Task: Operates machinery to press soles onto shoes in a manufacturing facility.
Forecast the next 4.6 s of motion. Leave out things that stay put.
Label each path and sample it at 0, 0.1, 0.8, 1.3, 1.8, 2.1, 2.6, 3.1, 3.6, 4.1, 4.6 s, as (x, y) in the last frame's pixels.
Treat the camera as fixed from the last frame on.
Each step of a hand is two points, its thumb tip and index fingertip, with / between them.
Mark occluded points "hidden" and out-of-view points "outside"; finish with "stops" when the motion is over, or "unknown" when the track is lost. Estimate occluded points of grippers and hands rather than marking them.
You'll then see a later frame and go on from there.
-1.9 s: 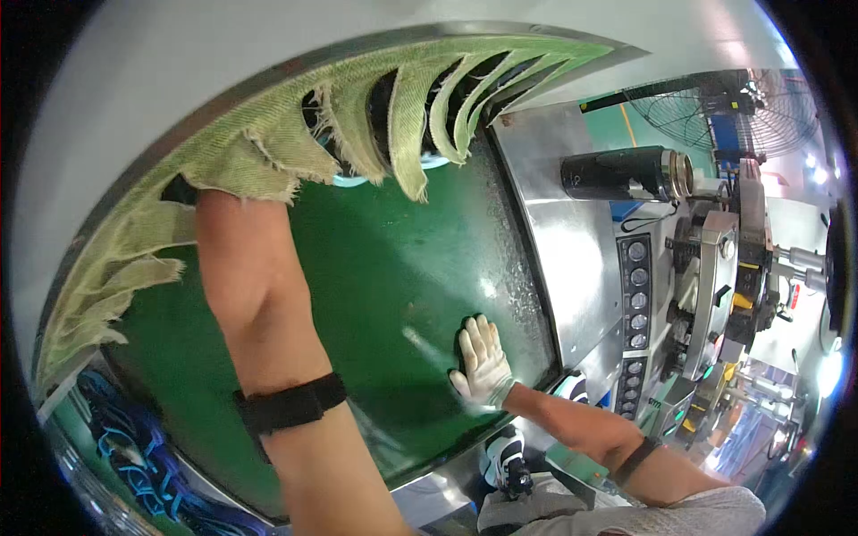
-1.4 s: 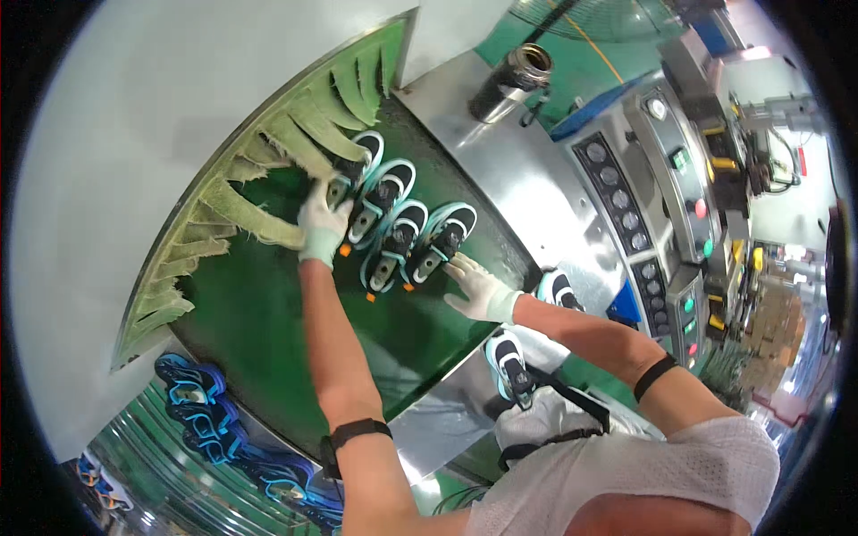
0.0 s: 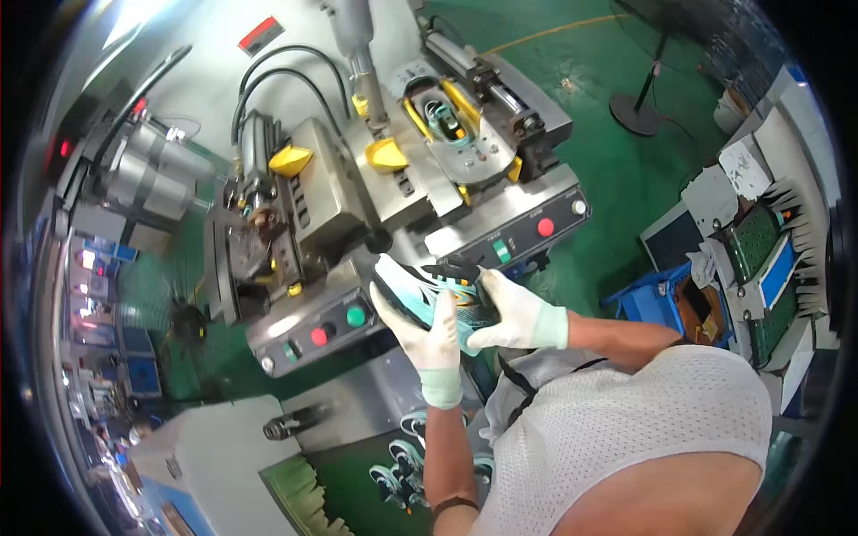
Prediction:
black and mint sneaker: (417, 426) (417, 426) (417, 426) (417, 426) (417, 426) (417, 426) (428, 409) (494, 351) (764, 265) (779, 226) (789, 301)
black and mint sneaker: (441, 117) (441, 117) (439, 131) (436, 270) (435, 363) (431, 371) (425, 370) (522, 339) (769, 323) (792, 291) (771, 236)
black and mint sneaker: (436, 297) (457, 251) (587, 188) (450, 118) (451, 92) (434, 100) (434, 100) (434, 100) hidden hidden hidden
left hand: (433, 293)/(379, 278) (450, 245)/(418, 224) (436, 122)/(414, 119) (421, 297)/(399, 281) (453, 369)/(431, 375) (457, 374)/(431, 385) (451, 410)/(427, 420) (510, 367)/(489, 349) (735, 283)/(737, 245) (765, 245)/(755, 210) (366, 438)/(367, 440)
right hand: (467, 346)/(469, 272) (503, 290)/(505, 229) (595, 217)/(586, 201) (442, 117)/(448, 116) (442, 109)/(450, 108) (452, 268)/(420, 246) (444, 386)/(432, 366) (530, 348)/(543, 322) (755, 331)/(769, 333) (788, 284)/(798, 294) (586, 312)/(582, 298)

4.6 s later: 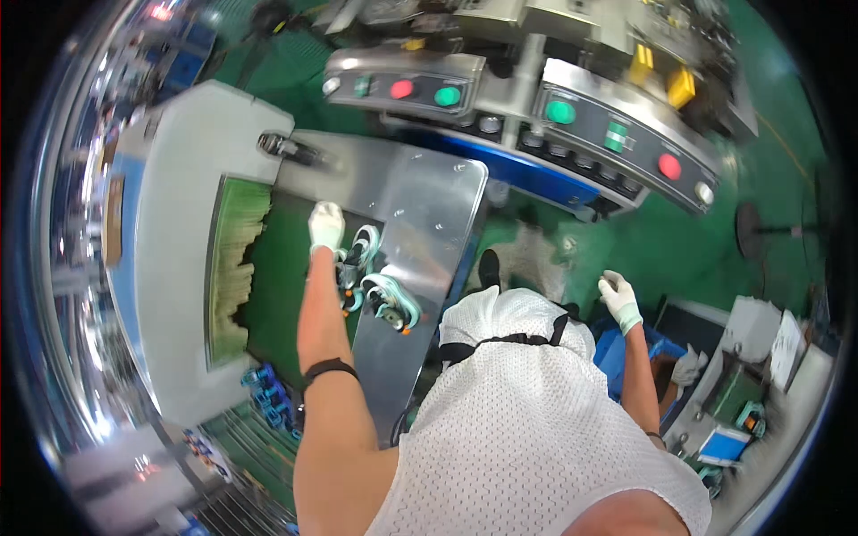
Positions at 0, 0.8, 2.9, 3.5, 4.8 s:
black and mint sneaker: hidden outside (412, 222) (400, 217) (400, 217)
black and mint sneaker: (345, 275) (345, 275) (345, 275) (336, 257) (511, 148)
black and mint sneaker: hidden (348, 195) (465, 10) outside hidden
left hand: (346, 204)/(344, 208) (334, 201)/(328, 188) (433, 227)/(411, 227) (344, 262)/(326, 265) (465, 107)/(482, 70)
right hand: (602, 283)/(608, 272) (452, 169)/(456, 170) (461, 11)/(463, 5) (472, 104)/(490, 74) (562, 158)/(503, 160)

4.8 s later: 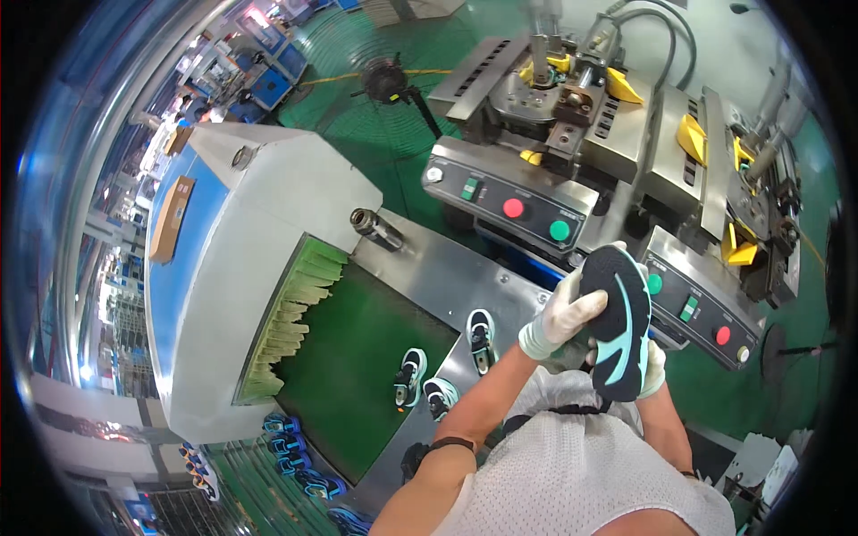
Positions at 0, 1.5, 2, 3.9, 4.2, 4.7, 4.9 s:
black and mint sneaker: hidden (754, 198) (717, 195) (526, 332) (510, 318) (503, 315) (505, 310)
black and mint sneaker: (409, 378) hidden hidden (413, 363) (420, 370) (413, 336) (465, 308)
black and mint sneaker: (615, 322) (756, 313) (755, 356) hidden hidden (749, 173) (749, 173)
left hand: (603, 294)/(612, 243) (730, 206)/(722, 177) (722, 204)/(714, 184) (424, 382)/(410, 367) (425, 387)/(414, 363) (398, 335)/(396, 323) (445, 318)/(442, 291)
right hand: (654, 339)/(601, 325) (753, 343)/(746, 319) (738, 377)/(735, 365) (539, 330)/(562, 303) (506, 329)/(512, 315) (487, 315)/(492, 313) (499, 294)/(482, 318)

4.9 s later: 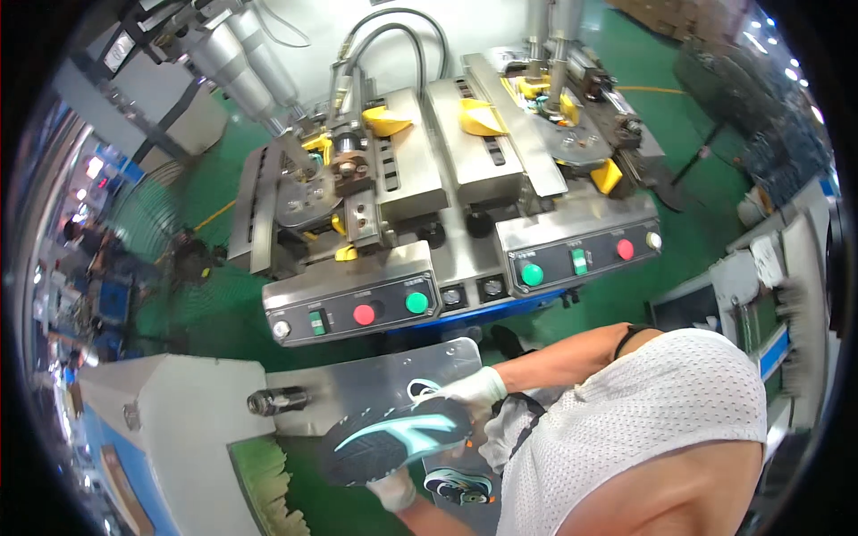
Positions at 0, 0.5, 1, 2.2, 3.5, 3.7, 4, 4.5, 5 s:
black and mint sneaker: (395, 441) (533, 241) (487, 263) (480, 260) (523, 231) (490, 215) (333, 205) (355, 187) (320, 205)
black and mint sneaker: hidden hidden hidden (312, 177) (336, 184) (307, 178) (327, 362) (435, 472) (447, 455)
left hand: (389, 452)/(367, 431) (421, 344)/(404, 334) (441, 403)/(419, 404) (415, 402)/(390, 400) (341, 184)/(323, 188) (306, 186)/(288, 185) (332, 382)/(311, 385) (443, 473)/(432, 486) (457, 451)/(451, 473)
right hand: (412, 404)/(416, 429) (557, 238)/(511, 239) (531, 264)/(478, 270) (519, 268)/(485, 267) (549, 240)/(529, 222) (507, 221)/(490, 216) (331, 195)/(332, 199) (338, 190)/(350, 180) (389, 314)/(360, 285)

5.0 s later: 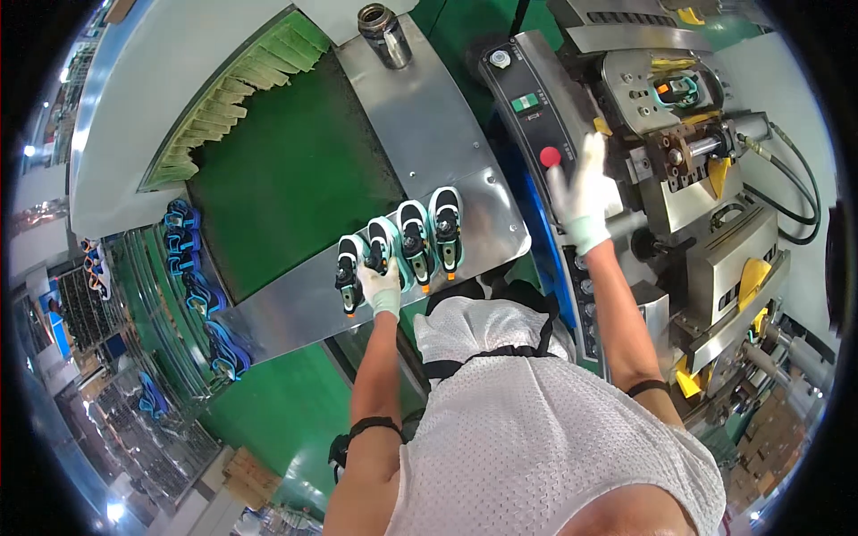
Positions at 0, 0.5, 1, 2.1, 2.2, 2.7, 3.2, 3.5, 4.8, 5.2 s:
black and mint sneaker: (416, 243) (416, 243) (416, 243) (437, 219) (435, 214) (490, 286) outside (523, 531) hidden hidden
black and mint sneaker: (351, 272) (357, 259) (376, 264) (378, 246) stops
black and mint sneaker: (446, 230) (446, 230) (445, 219) (496, 236) (498, 245) (494, 402) outside (461, 534) hidden hidden
black and mint sneaker: (386, 251) (354, 245) (354, 245) (354, 245) (354, 245) (354, 245) (354, 245) (354, 245) (354, 245) hidden
left hand: (393, 259)/(365, 259) (379, 278)/(362, 259) (386, 283)/(361, 259) (455, 229)/(445, 193) (439, 224)/(427, 188) (477, 290)/(506, 257) (515, 527)/outside (511, 527)/(533, 532) (251, 175)/(238, 163) (209, 120)/(207, 116)
right hand: (563, 173)/(595, 138) (457, 246)/(477, 209) (426, 240)/(443, 211) (485, 253)/(505, 250) (478, 260)/(499, 257) (491, 408)/(493, 404) outside (462, 534)/outside (369, 206)/(379, 175) (324, 184)/(333, 152)

